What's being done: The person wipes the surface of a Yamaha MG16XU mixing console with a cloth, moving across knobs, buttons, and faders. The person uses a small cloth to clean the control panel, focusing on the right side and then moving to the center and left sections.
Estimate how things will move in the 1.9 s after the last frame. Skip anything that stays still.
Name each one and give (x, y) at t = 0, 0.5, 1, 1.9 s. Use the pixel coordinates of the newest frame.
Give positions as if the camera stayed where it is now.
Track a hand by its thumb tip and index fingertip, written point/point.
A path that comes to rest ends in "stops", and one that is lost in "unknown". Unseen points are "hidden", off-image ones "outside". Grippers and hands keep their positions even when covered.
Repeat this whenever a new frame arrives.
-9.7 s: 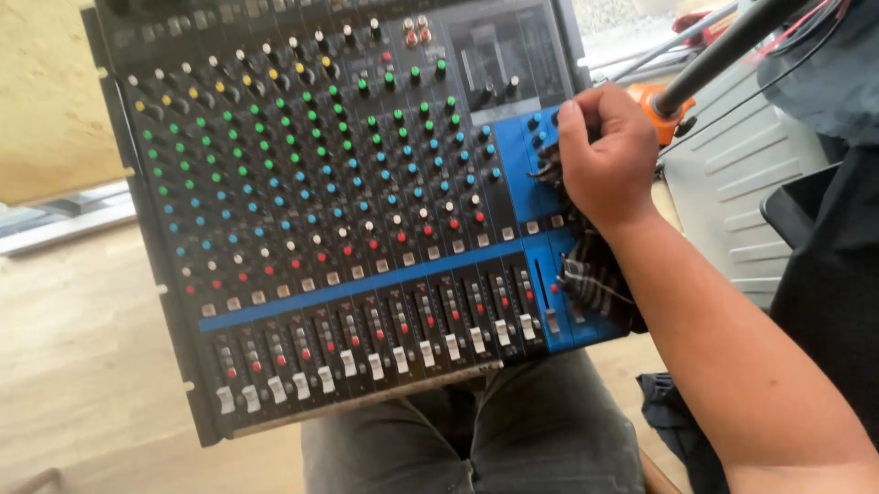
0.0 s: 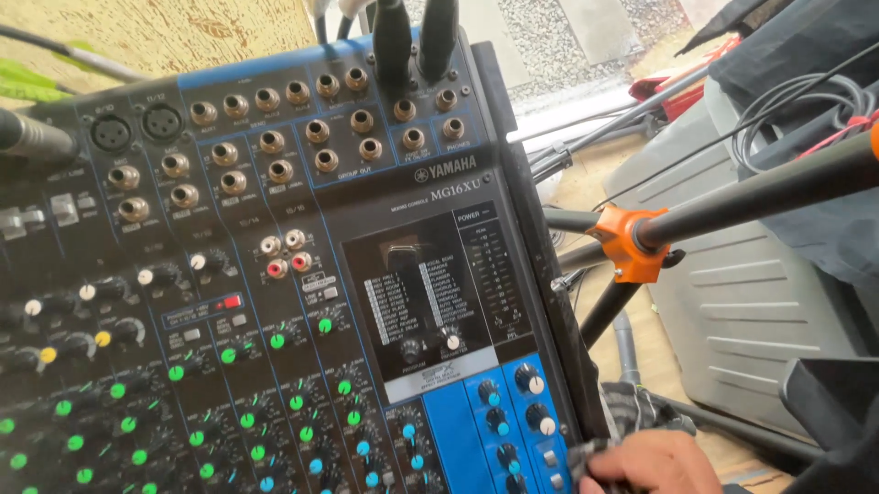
dark plaid cloth: (604, 442) outside outside outside
right hand: (581, 481)/(586, 479) (595, 484)/(580, 444) outside/(556, 456) outside

